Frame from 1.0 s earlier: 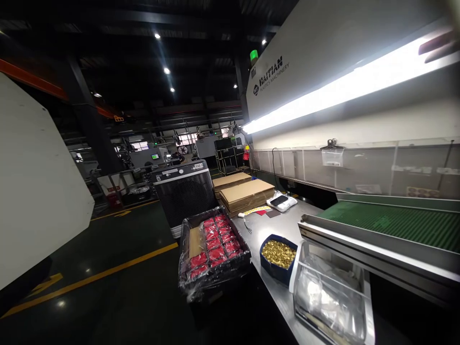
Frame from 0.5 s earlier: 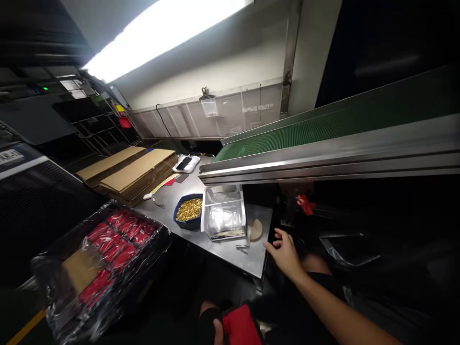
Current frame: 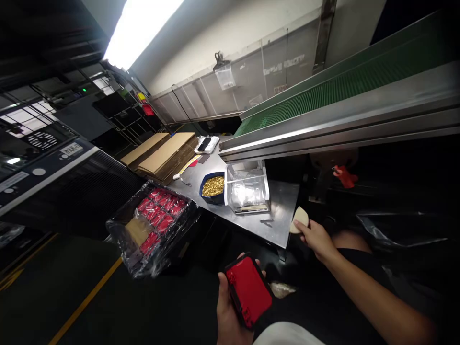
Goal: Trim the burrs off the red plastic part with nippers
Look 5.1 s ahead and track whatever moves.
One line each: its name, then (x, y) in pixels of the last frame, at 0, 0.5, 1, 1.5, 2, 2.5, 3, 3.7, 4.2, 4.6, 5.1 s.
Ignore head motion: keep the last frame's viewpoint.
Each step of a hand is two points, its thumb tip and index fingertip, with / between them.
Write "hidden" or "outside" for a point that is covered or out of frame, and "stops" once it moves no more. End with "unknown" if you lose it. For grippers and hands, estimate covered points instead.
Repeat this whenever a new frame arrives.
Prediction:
red and black plastic part: (249, 290) (259, 300) (261, 306) (266, 303) (260, 297) (250, 299) (246, 306) (249, 308) (254, 319) (253, 314) (249, 306)
beige half-round scraper block: (283, 233) (285, 290) (289, 310) (299, 292) (281, 310) (298, 223) (281, 204) stops
left hand: (224, 271)/(246, 261) (233, 275)/(247, 259) (239, 276)/(255, 264) (237, 268)/(261, 261) (238, 268)/(259, 261) (221, 272)/(248, 257) (214, 282)/(240, 262) outside/(240, 276) outside/(242, 283) outside/(240, 280) (276, 344)/(236, 277)

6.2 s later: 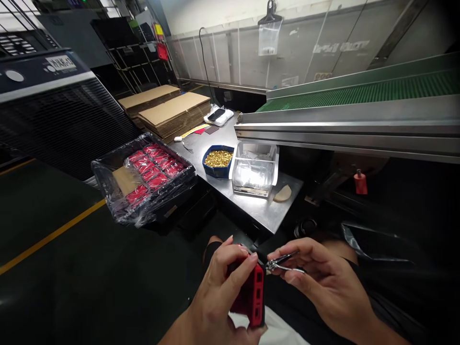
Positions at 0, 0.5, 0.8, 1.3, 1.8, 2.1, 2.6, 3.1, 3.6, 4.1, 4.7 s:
red and black plastic part: (250, 291) (252, 293) (251, 290) (250, 289) (250, 290) (249, 290) (249, 290) (246, 290) (237, 293) (240, 287) (246, 292)
small metal nippers: (282, 264) (285, 266) (289, 263) (280, 271) (286, 267) (281, 267) (279, 268) (274, 230) (277, 221) (282, 228) (280, 246)
left hand: (264, 320)/(255, 259) (266, 323)/(258, 261) (261, 319)/(256, 258) (249, 310)/(258, 258) (257, 322)/(257, 257) (257, 324)/(256, 258) (256, 320)/(255, 260) (264, 330)/(251, 261) (253, 308)/(241, 277) (241, 285)/(236, 281) (249, 269)/(245, 279)
right hand: (287, 272)/(283, 255) (286, 272)/(282, 260) (291, 273)/(288, 256) (284, 287)/(281, 265) (289, 281)/(288, 262) (286, 277)/(282, 260) (282, 277)/(278, 260) (274, 231)/(276, 222) (277, 224)/(279, 220) (281, 232)/(283, 229) (280, 249)/(279, 249)

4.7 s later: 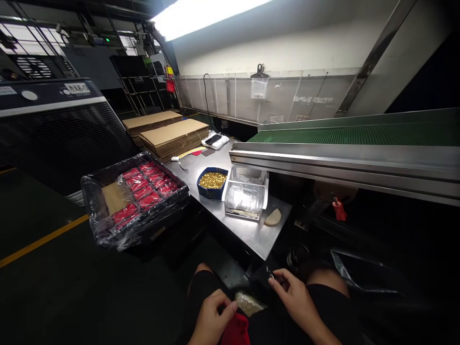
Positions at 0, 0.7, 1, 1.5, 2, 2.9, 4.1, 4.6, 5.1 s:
red and black plastic part: (235, 332) (237, 329) (239, 336) (242, 341) outside outside (268, 330) (274, 332) (265, 316)
small metal nippers: (271, 274) (235, 305) (233, 307) (236, 309) (242, 301) (241, 311) (271, 276) (268, 274) (283, 282)
left hand: (239, 301)/(234, 315) (209, 268)/(239, 275) (213, 270)/(243, 279) (216, 271)/(246, 283) (222, 273)/(250, 293) (231, 274)/(247, 306) (259, 327)/(258, 300) outside/(266, 310) (272, 339)/(249, 301)
right hand: (271, 278)/(270, 278) (244, 316)/(236, 304) (240, 316)/(235, 315) (242, 317)/(237, 321) (252, 312)/(241, 296) (253, 315)/(241, 304) (278, 267)/(268, 287) (271, 266)/(270, 287) (288, 275)/(278, 285)

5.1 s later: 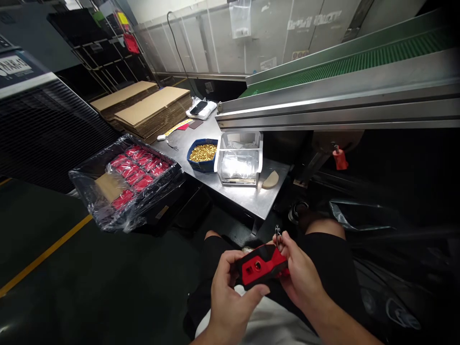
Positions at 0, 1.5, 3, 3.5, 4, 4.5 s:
red and black plastic part: (262, 266) (269, 281) (267, 282) (273, 285) (270, 284) (260, 266)
small metal nippers: (279, 237) (273, 231) (268, 235) (270, 235) (271, 235) (264, 219)
left hand: (268, 285)/(246, 257) (259, 262)/(257, 281) (255, 256)/(259, 263) (265, 310)/(253, 263) (262, 311)/(246, 263) (248, 264)/(245, 248)
right hand: (284, 230)/(275, 239) (279, 232)/(272, 246) (274, 229)/(270, 248) (275, 229)/(271, 248) (275, 232)/(271, 251) (268, 215)/(263, 226)

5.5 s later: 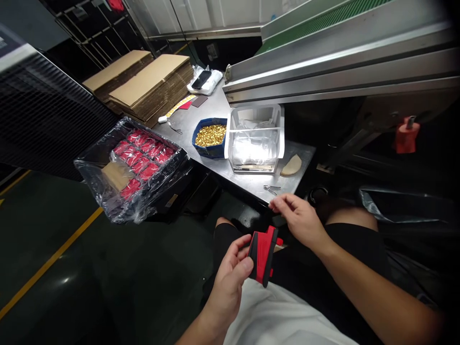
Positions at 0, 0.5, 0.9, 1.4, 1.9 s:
red and black plastic part: (263, 255) (268, 270) (268, 266) (261, 270) (261, 278)
left hand: (250, 256)/(251, 237) (259, 274)/(252, 242) (254, 272)/(255, 243) (288, 317)/(260, 241) (290, 338)/(256, 244)
right hand: (275, 200)/(271, 206) (260, 229)/(266, 249) (277, 231)/(270, 229) (272, 305)/(273, 228) (280, 298)/(267, 245)

